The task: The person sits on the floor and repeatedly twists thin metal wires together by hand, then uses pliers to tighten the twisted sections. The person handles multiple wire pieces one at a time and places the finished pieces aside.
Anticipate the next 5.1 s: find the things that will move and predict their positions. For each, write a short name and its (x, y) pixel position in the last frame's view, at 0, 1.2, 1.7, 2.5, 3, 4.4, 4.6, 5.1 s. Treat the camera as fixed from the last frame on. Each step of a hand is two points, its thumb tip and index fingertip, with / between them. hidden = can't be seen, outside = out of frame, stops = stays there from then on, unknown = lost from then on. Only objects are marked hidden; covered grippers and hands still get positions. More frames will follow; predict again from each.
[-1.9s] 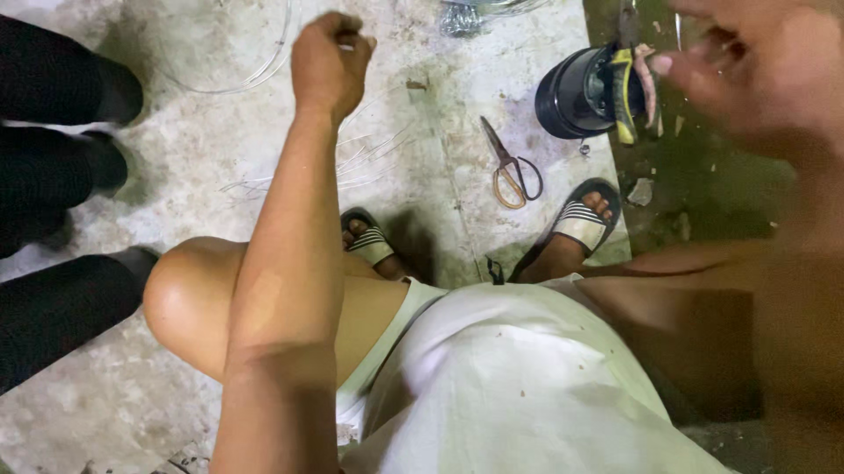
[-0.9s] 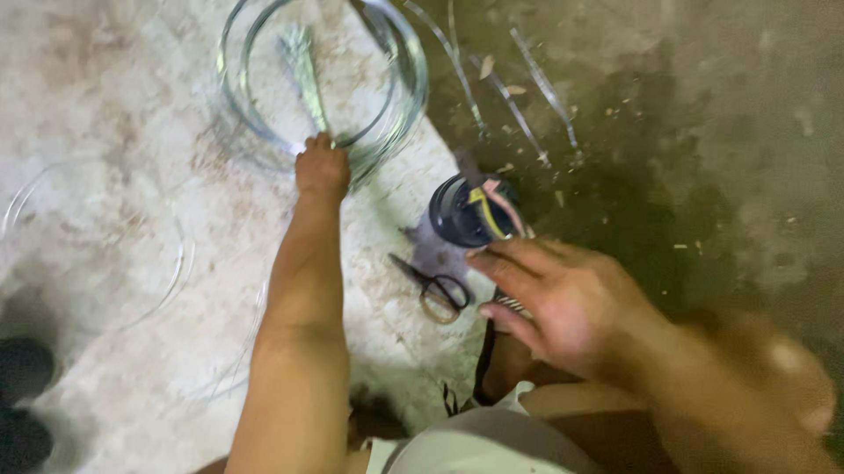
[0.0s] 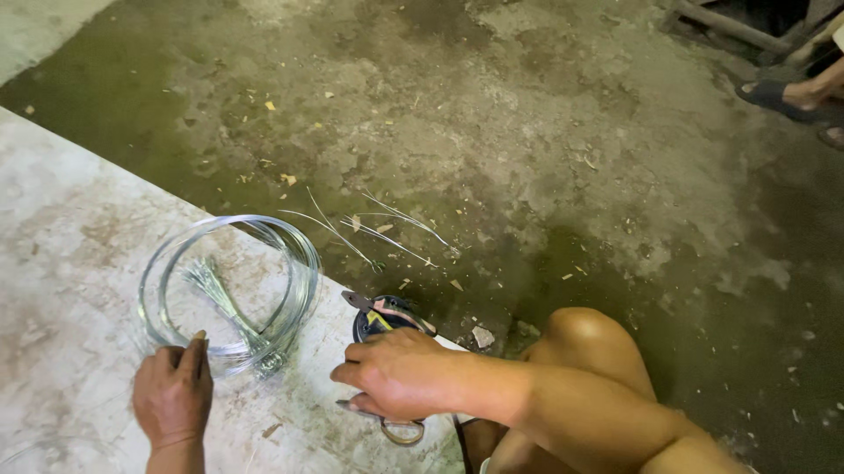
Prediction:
thin silver wire: hidden (361, 362) (332, 254) outside outside (292, 416) (283, 465) outside
left hand: (202, 343)/(200, 345) (304, 465)/(309, 463) (249, 457)/(244, 448) outside/(139, 457) (229, 442)/(232, 414) (287, 436)/(300, 420) (243, 449)/(264, 428) outside/(213, 464)
right hand: (357, 412)/(341, 382) (352, 344)/(347, 341) (344, 295)/(334, 284) (334, 400)/(306, 385) (340, 471)/outside (300, 413)/(283, 397) (315, 457)/(292, 439) outside

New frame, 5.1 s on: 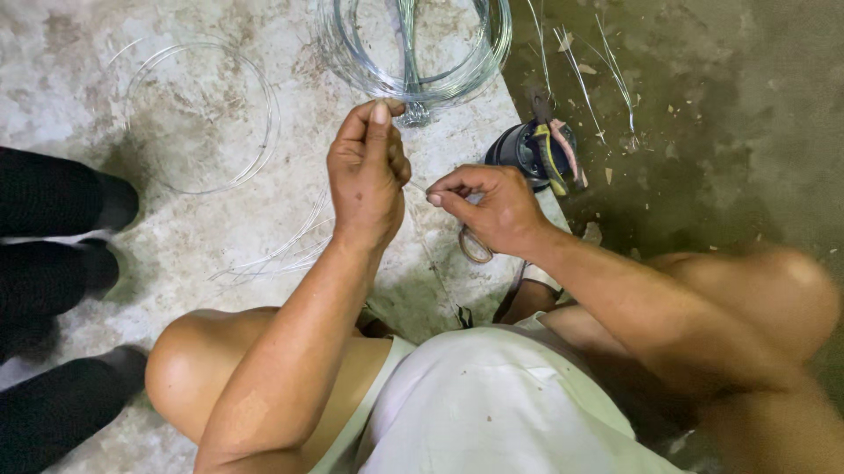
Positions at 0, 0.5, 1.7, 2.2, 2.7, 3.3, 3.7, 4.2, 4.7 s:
thin silver wire: (417, 186) (413, 162) (405, 157) (410, 117) (433, 139) (461, 136) (413, 101) (474, 150) (457, 125)
left hand: (376, 107)/(397, 111) (250, 102)/(276, 118) (493, 170)/(487, 148) (480, 165)/(481, 161) (480, 166)/(480, 168) (482, 180)/(478, 202) (485, 191)/(482, 191) (482, 192)/(478, 211) (490, 196)/(485, 192)
right hand: (438, 200)/(435, 194) (526, 165)/(537, 153) (505, 165)/(506, 164) (502, 172)/(488, 166) (496, 172)/(490, 172) (502, 203)/(507, 185) (509, 187)/(498, 195) (502, 209)/(501, 197) (507, 191)/(502, 198)

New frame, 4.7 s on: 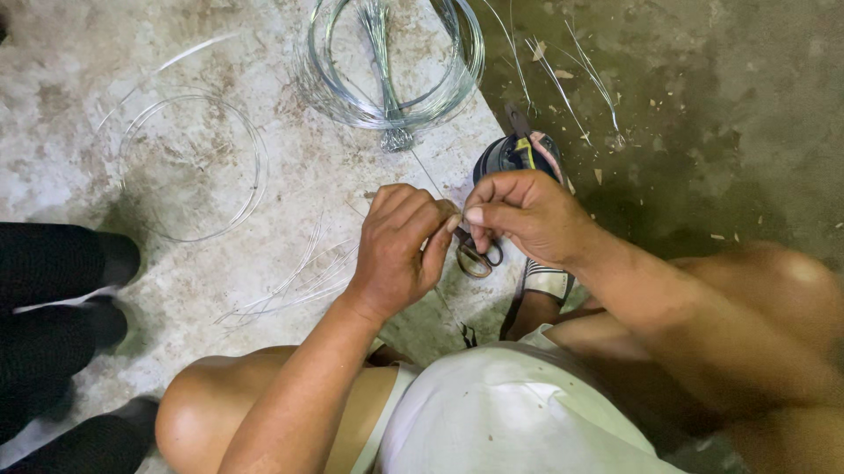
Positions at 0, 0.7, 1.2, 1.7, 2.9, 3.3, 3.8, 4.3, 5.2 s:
thin silver wire: (415, 158) (450, 192) (451, 199) (549, 160) (108, 281) outside (36, 298) (316, 159) (419, 166)
thin silver wire: hidden hidden hidden hidden hidden hidden (342, 241) (377, 165) (426, 149)
left hand: (454, 222)/(448, 219) (456, 222)/(463, 238) (443, 215)/(441, 205) (433, 219)/(436, 209) (209, 189)/(211, 186) (87, 199)/(94, 205) (101, 168)/(115, 180) (313, 170)/(326, 163) (407, 171)/(425, 185)
right hand: (475, 212)/(472, 220) (469, 233)/(474, 227) (460, 200)/(469, 211) (652, 89)/(677, 126) (340, 200)/(334, 199) (340, 259)/(332, 253) (374, 213)/(367, 218) (408, 154)/(404, 135) (443, 162)/(431, 166)

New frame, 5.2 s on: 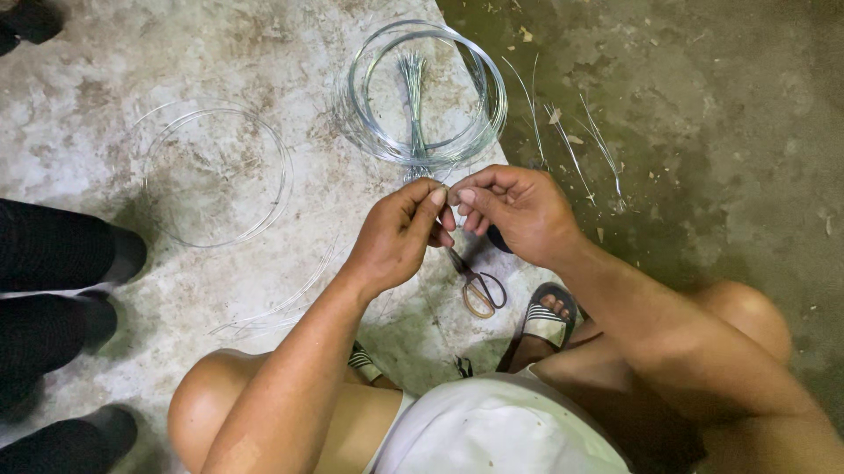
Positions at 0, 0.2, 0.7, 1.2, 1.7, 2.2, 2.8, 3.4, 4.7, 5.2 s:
thin silver wire: (448, 195) (455, 201) (462, 196) (461, 197) (477, 184) (472, 188) (464, 178) (476, 184) (379, 238) (483, 197)
thin silver wire: (456, 182) (460, 200) (466, 174) (472, 176) (484, 175) (478, 179) (470, 170) (481, 175) (380, 243) (494, 191)
left hand: (440, 196)/(451, 211) (444, 204)/(456, 220) (450, 207)/(470, 220) (452, 204)/(471, 224) (451, 217)/(473, 228) (451, 216)/(476, 218) (438, 209)/(463, 211) (443, 222)/(462, 223) (464, 213)/(472, 199) (470, 210)/(469, 198)
right hand: (469, 195)/(457, 197) (473, 192)/(463, 192) (476, 183)/(473, 165) (470, 178)/(463, 186) (557, 84)/(556, 102) (551, 82)/(549, 94) (564, 82)/(557, 97) (580, 75)/(568, 91) (495, 189)/(491, 191) (529, 180)/(511, 182)

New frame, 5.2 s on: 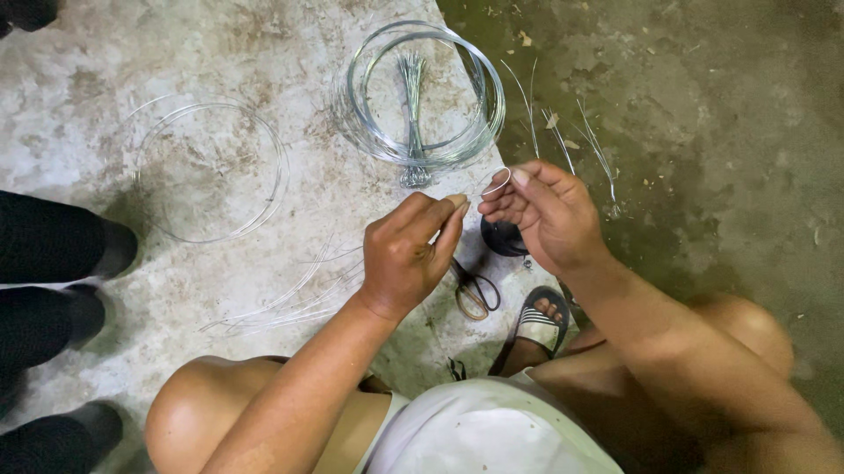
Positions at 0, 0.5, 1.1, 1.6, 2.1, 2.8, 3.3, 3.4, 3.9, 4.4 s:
thin silver wire: (475, 198) (471, 209) (446, 222) (441, 230) (452, 246) (450, 259) (456, 227) (458, 227) (447, 257) (457, 225)
thin silver wire: (485, 192) (478, 207) (465, 216) (459, 232) (478, 242) (477, 259) (464, 226) (466, 226) (472, 256) (464, 226)
left hand: (461, 212)/(460, 200) (459, 219)/(463, 205) (458, 226)/(459, 220) (455, 224)/(454, 217) (471, 254)/(472, 244) (465, 267)/(469, 258) (449, 232)/(452, 222) (452, 234)/(454, 224) (460, 264)/(464, 255) (452, 234)/(451, 227)
right hand: (522, 180)/(503, 182) (508, 194)/(499, 193) (494, 209)/(492, 206) (470, 241)/(472, 233) (487, 232)/(481, 231) (486, 244)/(482, 241) (474, 246)/(466, 244) (477, 248)/(474, 244) (479, 240)/(474, 242) (472, 242)/(468, 244)

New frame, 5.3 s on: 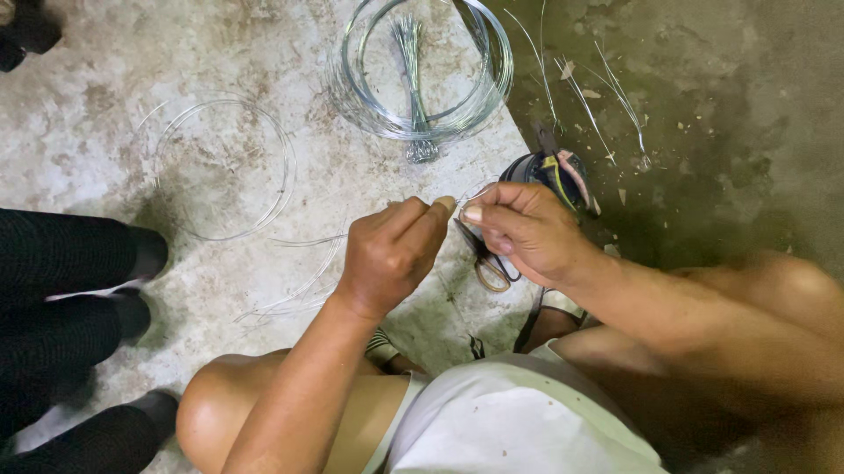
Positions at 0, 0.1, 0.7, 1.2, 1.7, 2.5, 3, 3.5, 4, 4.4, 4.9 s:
thin silver wire: (456, 204) (458, 201) (476, 232) (434, 219) (455, 229) (438, 225) (476, 238) (473, 233) (449, 198) (434, 201) (438, 186)
thin silver wire: (463, 201) (464, 198) (482, 232) (456, 213) (465, 224) (462, 215) (480, 238) (478, 233) (454, 199) (435, 198) (438, 184)
left hand: (443, 216)/(448, 204) (442, 218)/(449, 202) (460, 250)/(467, 235) (447, 220)/(443, 218) (455, 235)/(446, 232) (457, 221)/(455, 232) (469, 253)/(460, 246) (462, 247)/(456, 244) (424, 211)/(418, 198) (457, 215)/(461, 207) (464, 220)/(461, 195)
right hand: (475, 213)/(471, 215) (472, 211)/(469, 213) (477, 184)/(476, 186) (474, 220)/(474, 208) (482, 232)/(483, 223) (477, 225)/(474, 212) (486, 233)/(491, 243) (491, 234)/(486, 238) (478, 208)/(482, 210) (463, 213)/(454, 206) (468, 210)/(456, 196)

